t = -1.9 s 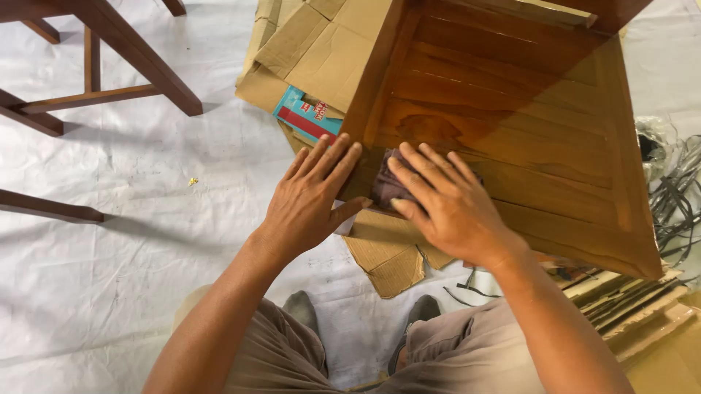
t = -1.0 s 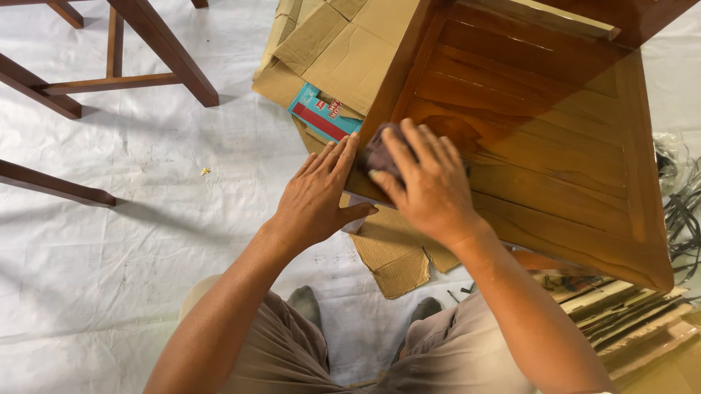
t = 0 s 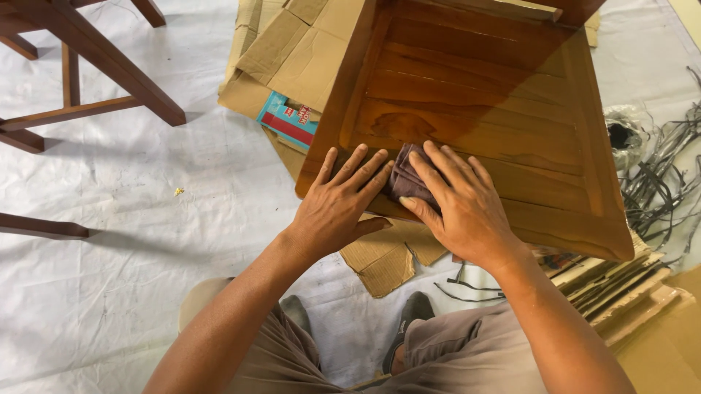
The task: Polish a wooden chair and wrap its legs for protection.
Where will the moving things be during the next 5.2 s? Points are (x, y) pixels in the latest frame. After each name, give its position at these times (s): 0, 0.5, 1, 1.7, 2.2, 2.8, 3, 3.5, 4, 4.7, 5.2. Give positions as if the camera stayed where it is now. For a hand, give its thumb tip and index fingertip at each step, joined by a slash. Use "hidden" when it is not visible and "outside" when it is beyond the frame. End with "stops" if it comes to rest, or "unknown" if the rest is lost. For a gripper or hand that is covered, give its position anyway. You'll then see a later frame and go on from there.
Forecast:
dark purple polishing cloth: (414, 177) (472, 195) (528, 181) (534, 140) (394, 122) (336, 135) (333, 134) (344, 112) (507, 127) (547, 140) (487, 110)
left hand: (388, 227)/(390, 162) (417, 243)/(430, 176) (432, 245)/(442, 178) (387, 191)/(381, 143) (354, 191)/(338, 141) (357, 181)/(317, 119) (354, 175)/(314, 116) (368, 180)/(336, 127) (377, 204)/(360, 144) (377, 186)/(375, 151) (382, 151)/(375, 122)
right hand: (409, 198)/(420, 149) (465, 215)/(484, 170) (520, 197)/(551, 160) (530, 147)/(557, 119) (385, 143)/(407, 98) (341, 158)/(332, 112) (333, 152)/(329, 109) (347, 128)/(348, 88) (507, 141)/(525, 108) (547, 152)/(567, 122) (489, 125)/(507, 87)

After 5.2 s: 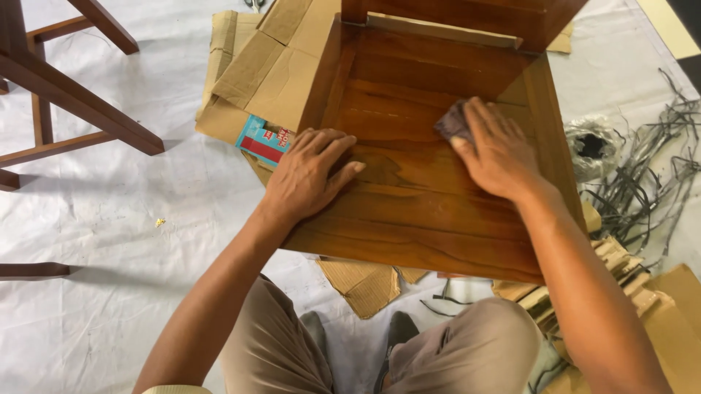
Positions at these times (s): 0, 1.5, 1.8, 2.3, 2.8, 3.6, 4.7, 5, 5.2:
dark purple polishing cloth: (458, 123) (330, 85) (401, 51) (396, 69) (505, 102) (488, 86) (514, 137) (505, 174) (515, 154)
left hand: (359, 167)/(351, 139) (359, 166)/(348, 124) (363, 169)/(353, 128) (376, 177)/(366, 133) (430, 125)/(421, 93) (437, 118)/(432, 89) (436, 130)/(432, 91) (436, 136)/(436, 97) (437, 140)/(439, 100)
right hand: (460, 137)/(475, 100) (334, 102)/(332, 63) (395, 62)/(409, 34) (395, 79)/(406, 51) (504, 110)/(526, 91) (486, 97)/(500, 75) (516, 145)/(538, 129) (501, 187)/(525, 164) (510, 162)/(534, 146)

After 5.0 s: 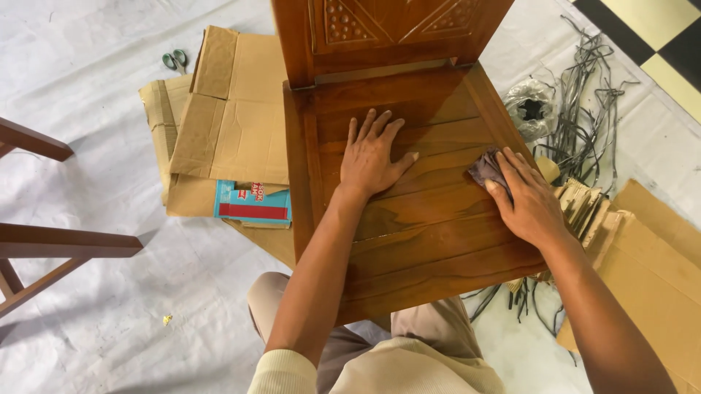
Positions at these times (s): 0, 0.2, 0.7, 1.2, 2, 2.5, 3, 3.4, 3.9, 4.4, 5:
dark purple polishing cloth: (489, 169) (488, 143) (457, 126) (437, 98) (443, 102) outside (482, 2) (414, 61) (401, 35) (352, 37) (314, 60)
left hand: (414, 158)/(400, 119) (417, 160)/(404, 121) (412, 158)/(404, 126) (421, 132)/(407, 119) (427, 107)/(415, 91) (429, 110)/(417, 94) (430, 110)/(418, 93) (430, 111)/(417, 94) (437, 122)/(410, 89) (435, 123)/(409, 92) (435, 136)/(415, 110)
right hand: (491, 183)/(502, 152) (488, 153)/(503, 129) (451, 144)/(459, 112) (436, 110)/(447, 80) (442, 111)/(446, 85) outside (468, 15)/outside (418, 79)/(411, 55) (398, 56)/(385, 43) (352, 56)/(330, 46) (321, 77)/(292, 66)

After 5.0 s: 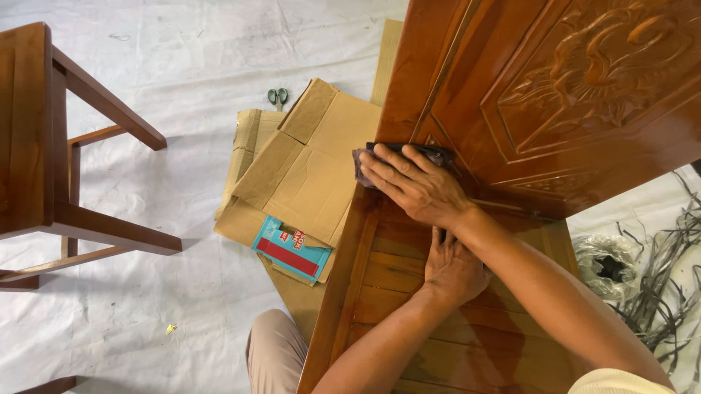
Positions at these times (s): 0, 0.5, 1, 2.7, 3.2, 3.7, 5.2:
dark purple polishing cloth: (389, 163) (432, 105) (560, 37) hidden hidden outside (445, 209)
left hand: (491, 269)/(478, 230) (498, 262)/(483, 216) (497, 263)/(480, 219) (500, 260)/(484, 216) (498, 254)/(482, 212) (500, 254)/(485, 210) (489, 241)/(476, 218)
right hand: (390, 181)/(365, 163) (428, 127)/(417, 99) (548, 71)/(571, 22) unknown

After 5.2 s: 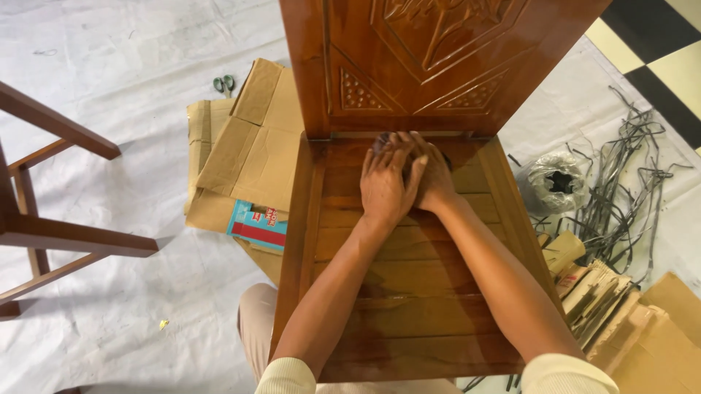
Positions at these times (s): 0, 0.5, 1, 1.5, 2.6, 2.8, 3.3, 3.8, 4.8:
dark purple polishing cloth: (384, 144) (322, 206) (450, 201) (361, 233) (440, 277) (338, 289) (315, 261) (364, 324) outside
left hand: (420, 159)/(407, 142) (308, 188)/(291, 168) (345, 233)/(324, 195) (308, 272)/(291, 233) (294, 295)/(274, 248) (299, 294)/(274, 243) (303, 281)/(275, 228) (305, 294)/(272, 239) (280, 333)/(267, 294)
right hand: (391, 177)/(395, 136) (299, 219)/(284, 185) (468, 183)/(480, 155) (381, 204)/(393, 171) (478, 257)/(500, 224) (396, 285)/(409, 244) (335, 294)/(337, 249) (396, 307)/(401, 261) (395, 391)/(401, 340)

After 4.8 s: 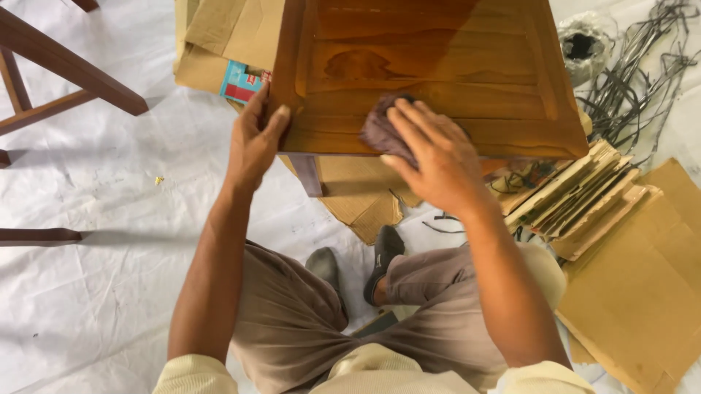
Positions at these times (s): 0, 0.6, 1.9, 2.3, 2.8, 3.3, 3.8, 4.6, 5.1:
dark purple polishing cloth: (389, 128) (381, 104) (493, 164) (415, 204) (400, 198) (372, 221) stops
wooden chair with carved backrest: (422, 55) (422, 55) (422, 55) (422, 55) (422, 55) (422, 55) (404, 80) (378, 69) (377, 72)
left hand: (285, 109)/(275, 82) (260, 111)/(264, 95) (387, 142)/(386, 108) (372, 147)/(377, 112) (355, 153)/(360, 127) (302, 137)/(231, 118) (290, 110)/(255, 107) (252, 58)/(209, 61) (218, 36)/(211, 30)
right hand: (388, 157)/(400, 109) (385, 122)/(409, 80) (486, 179)/(491, 153) (420, 213)/(420, 202) (397, 209)/(406, 196) (478, 187)/(490, 176) (478, 152)/(487, 146) (455, 128)/(472, 122) (410, 137)/(429, 139)

